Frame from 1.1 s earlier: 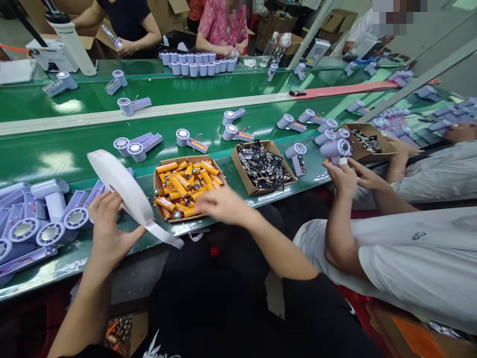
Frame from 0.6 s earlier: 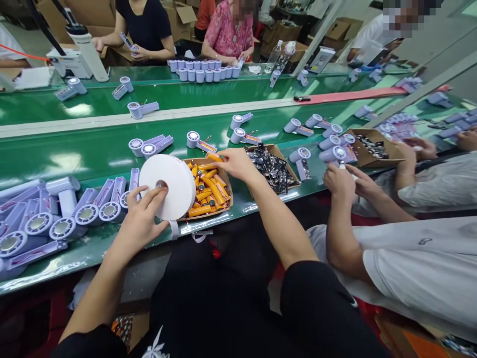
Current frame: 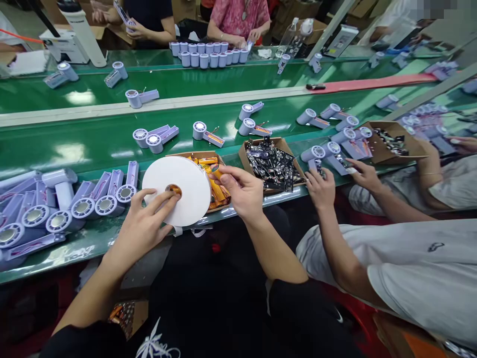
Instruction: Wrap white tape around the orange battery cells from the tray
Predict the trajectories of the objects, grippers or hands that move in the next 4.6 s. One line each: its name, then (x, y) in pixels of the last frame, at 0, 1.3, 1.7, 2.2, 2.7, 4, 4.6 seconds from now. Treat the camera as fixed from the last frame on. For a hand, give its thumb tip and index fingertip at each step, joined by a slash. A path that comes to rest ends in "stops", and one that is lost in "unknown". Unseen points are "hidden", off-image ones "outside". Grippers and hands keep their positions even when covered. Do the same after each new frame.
white tape roll: (176, 191) (189, 180) (182, 178) (182, 178) (182, 178) (182, 178) (165, 183)
orange battery cell: (215, 171) (290, 220) (260, 231) (258, 244) (255, 186) (162, 142) (162, 142)
purple handheld fan housing: (250, 109) (250, 109) (263, 106) (205, 126) (134, 149) (148, 144) (159, 141)
left hand: (167, 217)/(179, 197) (205, 175)/(212, 158) (271, 116)/(269, 106) unknown
right hand: (218, 177)/(214, 168) (293, 210)/(294, 200) (311, 163)/(307, 161) (318, 173)/(316, 171) (247, 171)/(259, 157) (165, 128)/(158, 120) (184, 257)/(186, 260)

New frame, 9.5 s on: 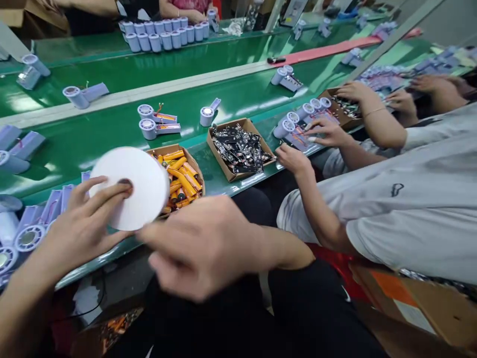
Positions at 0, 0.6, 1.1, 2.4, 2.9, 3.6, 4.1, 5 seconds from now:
white tape roll: (129, 187) (114, 201) (142, 200) (148, 204) (148, 202) (142, 202) (155, 203) (148, 194)
orange battery cell: hidden hidden hidden (183, 170) (189, 171) (199, 162) (190, 173) (208, 168)
left hand: (135, 228)/(140, 195) (129, 230)/(115, 210) (140, 227)/(142, 206) (146, 230)/(148, 209) (144, 230)/(146, 209) (143, 225)/(141, 208) (150, 229)/(154, 208) (159, 226)/(162, 206)
right hand: (152, 248)/(156, 224) (168, 185)/(178, 183) (173, 179)/(179, 179) (171, 167)/(183, 169) (186, 174)/(200, 172) (189, 158)/(202, 163) (198, 189)/(192, 179) (206, 169)/(201, 153)

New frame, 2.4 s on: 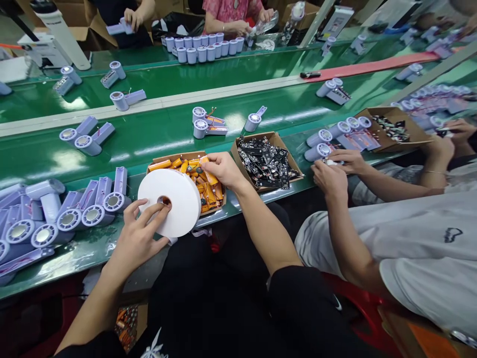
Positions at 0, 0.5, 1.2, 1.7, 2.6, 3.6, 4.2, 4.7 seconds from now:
white tape roll: (169, 202) (169, 200) (164, 199) (176, 202) (173, 193) (179, 187) stops
orange battery cell: (209, 174) (216, 176) (227, 168) (219, 177) (244, 177) (293, 216) (296, 247) (216, 121)
purple handheld fan housing: (256, 119) (256, 119) (256, 119) (256, 119) (256, 119) (291, 97) (195, 122) (180, 144)
left hand: (165, 226)/(171, 207) (164, 227)/(169, 207) (163, 222)/(166, 205) (169, 226)/(176, 207) (180, 225)/(188, 207) (297, 115)/(291, 104) (184, 130)/(187, 130) (179, 141)/(179, 142)
right hand: (196, 169)/(207, 172) (209, 178)/(224, 177) (215, 162)/(227, 169) (222, 194)/(218, 184) (238, 176)/(231, 159) (310, 180)/(312, 172) (283, 237)/(279, 219) (213, 142)/(211, 126)

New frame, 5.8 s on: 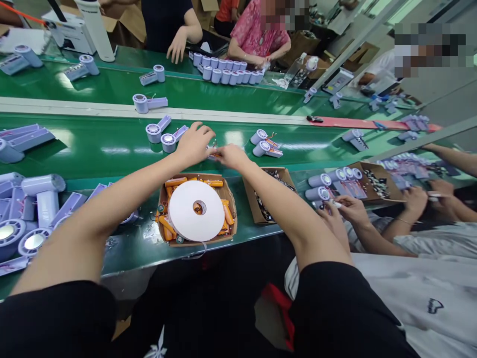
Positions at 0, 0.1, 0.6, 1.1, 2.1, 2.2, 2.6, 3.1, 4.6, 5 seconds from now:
white tape roll: (197, 210) (197, 210) (194, 215) (178, 216) (180, 227) (183, 230) (184, 230) (218, 280) (204, 227) (204, 227)
orange battery cell: (214, 153) (222, 155) (307, 176) stops
orange battery cell: hidden hidden hidden (223, 203) (253, 216) (248, 231) (239, 238) (309, 225) (221, 147) (217, 156)
purple handheld fan housing: (210, 152) (216, 146) (256, 148) stops
purple handheld fan housing: (174, 138) (174, 138) (174, 138) (174, 138) (174, 138) (174, 138) (174, 138) (174, 138) (212, 152) (210, 154)
left hand: (215, 159)/(216, 148) (210, 195)/(219, 177) (179, 241)/(192, 223) (165, 244)/(181, 230) (173, 256)/(184, 242) (175, 257)/(187, 243) (168, 253)/(194, 242) (206, 293)/(216, 273) (212, 149)/(211, 149) (215, 150)/(215, 148)
right hand: (216, 160)/(213, 155) (220, 156)/(218, 151) (206, 272)/(210, 268) (221, 204)/(229, 205) (247, 222)/(245, 214) (245, 233)/(246, 222) (234, 245)/(228, 218) (303, 227)/(295, 210) (221, 155)/(215, 146) (217, 162)/(213, 154)

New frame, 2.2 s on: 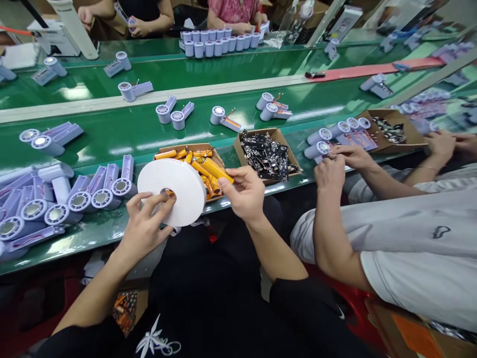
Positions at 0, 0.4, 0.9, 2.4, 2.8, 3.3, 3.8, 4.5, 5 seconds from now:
white tape roll: (171, 191) (171, 189) (209, 231) (191, 187) (191, 187) (191, 187) (191, 187) (185, 190) (140, 179)
orange battery cell: (218, 171) (211, 179) (281, 164) (206, 119) (205, 130) (219, 126) (252, 116) stops
purple handheld fan housing: (182, 115) (182, 115) (182, 115) (199, 126) (198, 129) (213, 123) (242, 112) stops
purple handheld fan housing: (165, 109) (165, 109) (165, 109) (165, 109) (165, 109) (165, 86) (128, 136) (143, 170) (143, 170)
left hand: (169, 216)/(174, 199) (161, 211)/(179, 197) (201, 243)/(205, 224) (199, 124)/(199, 124) (203, 125)/(203, 123) (195, 113)/(196, 105) (145, 159)/(142, 150) (170, 214)/(187, 193) (161, 213)/(150, 191)
right hand: (219, 178)/(224, 172) (211, 190)/(209, 173) (276, 166)/(272, 157) (208, 127)/(201, 120) (206, 136)/(202, 130) (220, 128)/(217, 126) (225, 155)/(219, 153) (250, 188)/(245, 187) (174, 243)/(176, 240)

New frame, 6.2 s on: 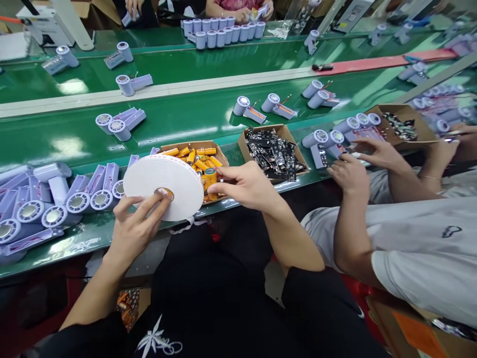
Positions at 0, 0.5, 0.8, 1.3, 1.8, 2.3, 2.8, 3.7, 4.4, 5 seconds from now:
white tape roll: (163, 187) (199, 215) (198, 180) (197, 182) (197, 182) (197, 182) (201, 181) (96, 172) (145, 177) (150, 175)
orange battery cell: (211, 183) (256, 158) (271, 176) (275, 184) (167, 116) (167, 135) (173, 123) stops
purple handheld fan housing: (125, 125) (125, 125) (125, 125) (148, 129) (154, 129) (153, 134) (162, 120) stops
left hand: (156, 213)/(171, 196) (192, 235)/(207, 217) (184, 178)/(192, 162) (153, 137)/(152, 136) (159, 126)/(161, 129) (163, 125)/(167, 130) (190, 208)/(208, 183) (135, 206)/(111, 179) (151, 204)/(151, 182) (154, 202)/(157, 183)
right hand: (203, 188)/(223, 192) (266, 148)/(254, 148) (273, 169)/(272, 159) (280, 185)/(291, 175) (165, 125)/(163, 118) (173, 142)/(172, 137) (253, 189)/(249, 191) (185, 246)/(195, 244) (203, 169)/(205, 167) (214, 157)/(215, 157)

